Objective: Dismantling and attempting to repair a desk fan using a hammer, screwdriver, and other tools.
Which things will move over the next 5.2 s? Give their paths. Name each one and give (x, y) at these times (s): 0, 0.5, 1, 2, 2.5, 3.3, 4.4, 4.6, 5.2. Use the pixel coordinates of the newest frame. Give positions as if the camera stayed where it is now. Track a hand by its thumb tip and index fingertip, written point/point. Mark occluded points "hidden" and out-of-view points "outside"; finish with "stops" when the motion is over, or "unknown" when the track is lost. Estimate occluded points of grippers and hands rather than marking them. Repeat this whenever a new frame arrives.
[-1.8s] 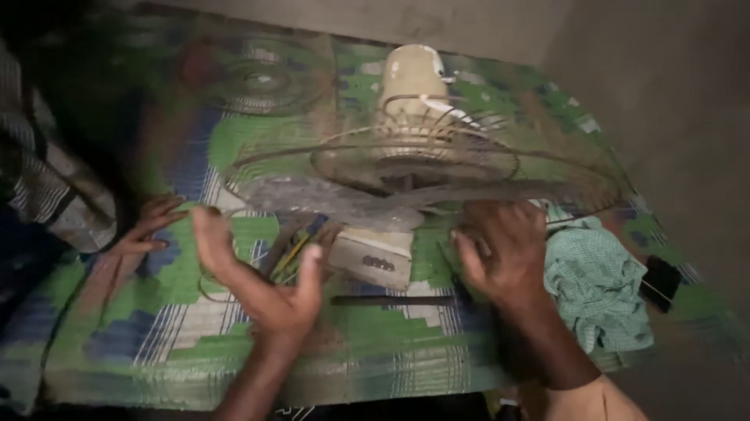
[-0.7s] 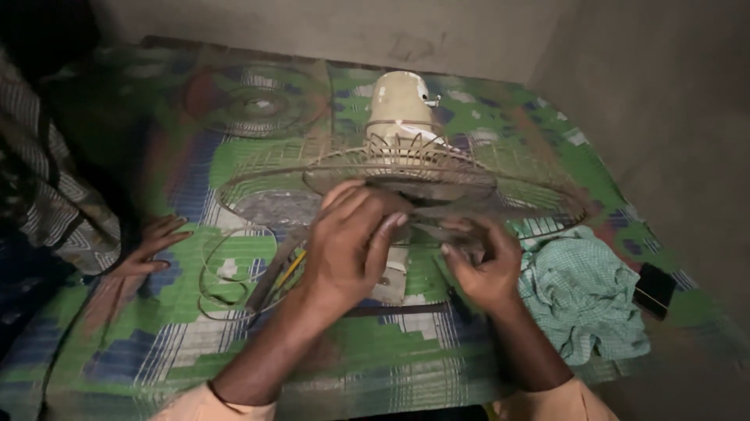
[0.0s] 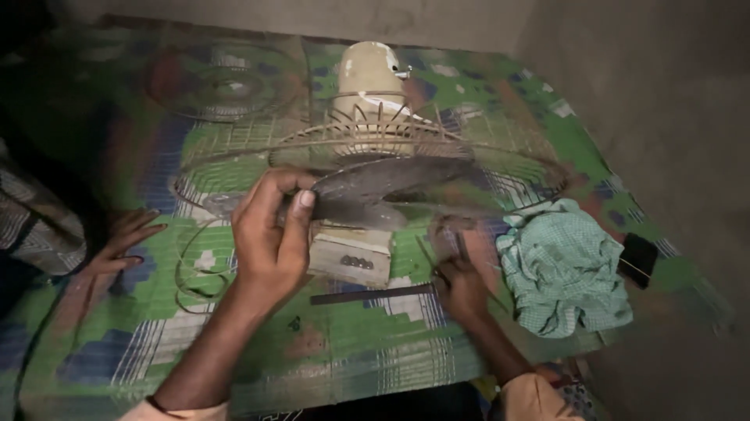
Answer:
blue and yellow screwdriver: (268, 254) (268, 254) (268, 254) (293, 292) (473, 326) (486, 196) (414, 176) (431, 176) (403, 203)
left hand: (303, 193)/(309, 187) (301, 189)/(305, 180) (284, 243)/(258, 221) (283, 334)/(263, 326) (398, 339)/(381, 319) (344, 209)/(323, 205) (312, 124)/(278, 136) (328, 116)/(288, 135) (319, 125)/(287, 142)
right hand: (437, 279)/(438, 265) (474, 266)/(484, 250) (418, 317)/(421, 292) (387, 315)/(390, 311) (520, 357)/(568, 310) (525, 202)/(604, 160) (399, 186)/(430, 167) (408, 186)/(437, 163) (397, 213)/(407, 192)

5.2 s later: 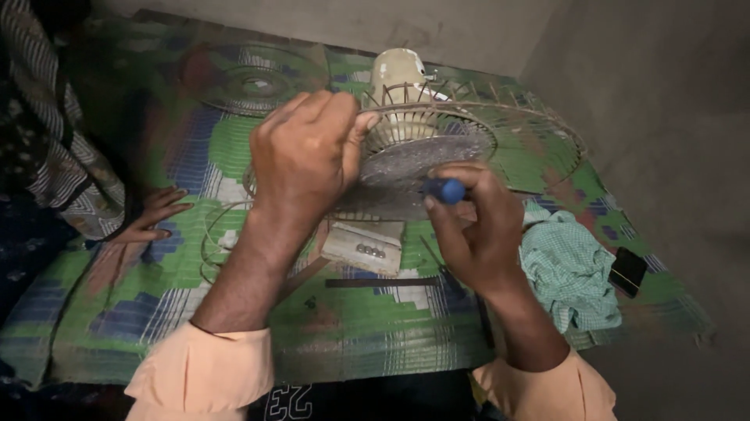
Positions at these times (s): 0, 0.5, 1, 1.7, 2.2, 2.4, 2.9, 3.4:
blue and yellow screwdriver: (436, 188) (428, 206) (469, 177) (475, 175) (491, 172) (556, 177) (592, 229) (483, 320)
left hand: (375, 112)/(346, 124) (369, 101)/(341, 120) (367, 116)/(339, 137) (366, 123)/(337, 142) (359, 132)/(328, 149) (351, 134)/(324, 151) (354, 150)/(325, 125) (338, 153)/(307, 123)
right hand: (432, 195)/(443, 176) (427, 212)/(433, 191) (479, 168)/(503, 154) (488, 164)/(527, 147) (523, 162)/(558, 152) (634, 177)/(664, 164) (662, 297)/(634, 292) (468, 371)/(468, 342)

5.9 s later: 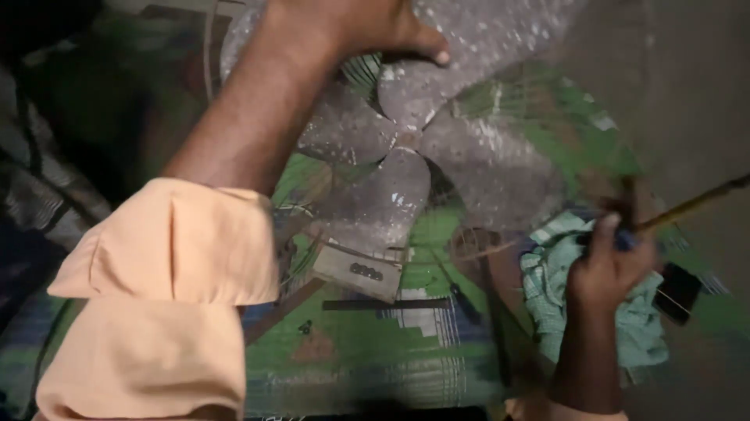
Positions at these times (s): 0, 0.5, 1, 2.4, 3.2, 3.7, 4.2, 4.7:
blue and yellow screwdriver: (668, 215) (615, 127) (613, 205) (411, 271) stops
claw hammer: (489, 287) (489, 287) (489, 287) (490, 274) (596, 313) outside hidden hidden
dark metal chisel: (386, 304) (386, 304) (386, 304) (399, 326) outside outside (443, 35) (450, 49)
right hand: (620, 218)/(640, 193) (563, 170)/(569, 150) (551, 223)/(551, 214) (492, 297)/(502, 278) (584, 368)/(574, 366) outside unknown

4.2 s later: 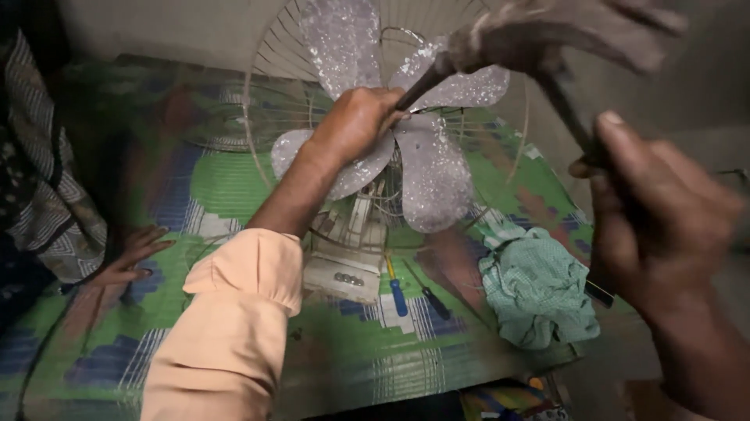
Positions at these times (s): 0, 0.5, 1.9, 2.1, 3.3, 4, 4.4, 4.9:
claw hammer: (562, 88) (544, 97) (550, 93) (521, 89) (605, 177) (494, 161) (654, 87) (487, 182)
dark metal chisel: (422, 85) (425, 94) (420, 88) (416, 89) (320, 97) (391, 115) (394, 111) (330, 114)
left hand: (405, 116)/(403, 105) (405, 116)/(403, 110) (403, 117)/(403, 106) (401, 117)/(400, 106) (369, 116)/(376, 116) (390, 126)/(392, 105) (394, 128)/(396, 108) (362, 126)/(365, 119)
right hand: (607, 162)/(609, 115) (598, 171)/(592, 120) (591, 167)/(599, 121) (575, 159)/(581, 113) (614, 242)/(626, 210) (562, 208)/(561, 181) (556, 211)/(546, 161) (523, 218)/(523, 185)

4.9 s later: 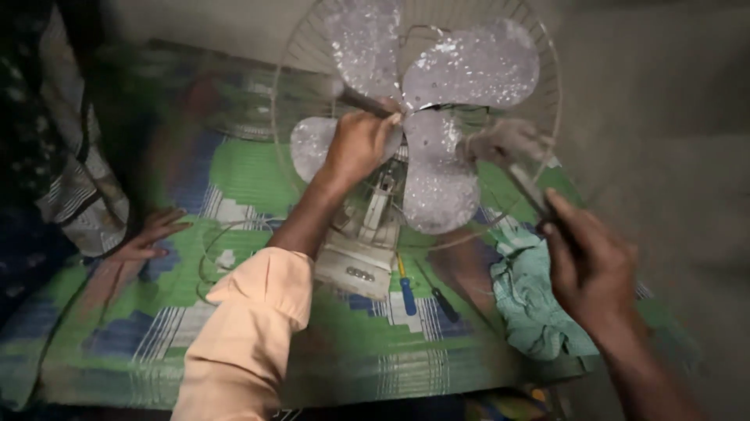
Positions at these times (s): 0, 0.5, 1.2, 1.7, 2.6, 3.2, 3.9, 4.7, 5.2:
claw hammer: (524, 181) (508, 204) (516, 206) (545, 200) (580, 207) (630, 231) (562, 186) (604, 209) (615, 206)
dark metal chisel: (363, 102) (332, 83) (386, 131) (412, 133) (460, 135) (413, 111) (414, 95) (474, 114) (469, 125)
left hand: (392, 116)/(395, 110) (381, 100)/(380, 88) (420, 123)/(407, 118) (428, 127)/(427, 108) (428, 130)/(425, 114) (419, 128)/(409, 115) (435, 121)/(426, 109) (443, 129)/(433, 102) (428, 127)/(425, 102)
right hand: (552, 224)/(557, 189) (534, 243)/(538, 210) (536, 241)/(538, 217) (556, 244)/(566, 216) (593, 266)/(603, 246) (623, 282)/(637, 262) (568, 246)/(575, 211) (603, 262)/(624, 234) (616, 256)/(634, 223)

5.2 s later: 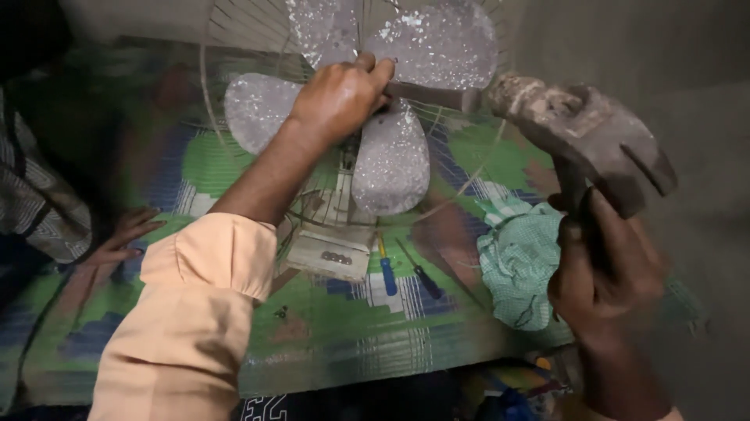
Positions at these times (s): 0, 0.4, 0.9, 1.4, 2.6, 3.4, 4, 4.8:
claw hammer: (577, 170) (571, 150) (567, 111) (557, 100) (552, 101) (456, 34) (490, 58) (489, 103)
dark metal chisel: (428, 95) (403, 79) (426, 59) (427, 68) (354, 22) (382, 48) (357, 32) (385, 73)
left hand: (385, 101)/(378, 74) (386, 91)/(377, 64) (406, 88)/(391, 67) (414, 87)/(392, 64) (386, 60)/(381, 63) (387, 68)/(377, 46) (363, 71)/(357, 53) (391, 86)/(381, 70)
right hand: (581, 224)/(596, 187) (587, 212)/(590, 177) (627, 221)/(624, 167) (621, 201)/(611, 159) (606, 184)/(606, 146) (553, 121)/(521, 56) (572, 143)/(554, 95) (549, 163)/(536, 120)

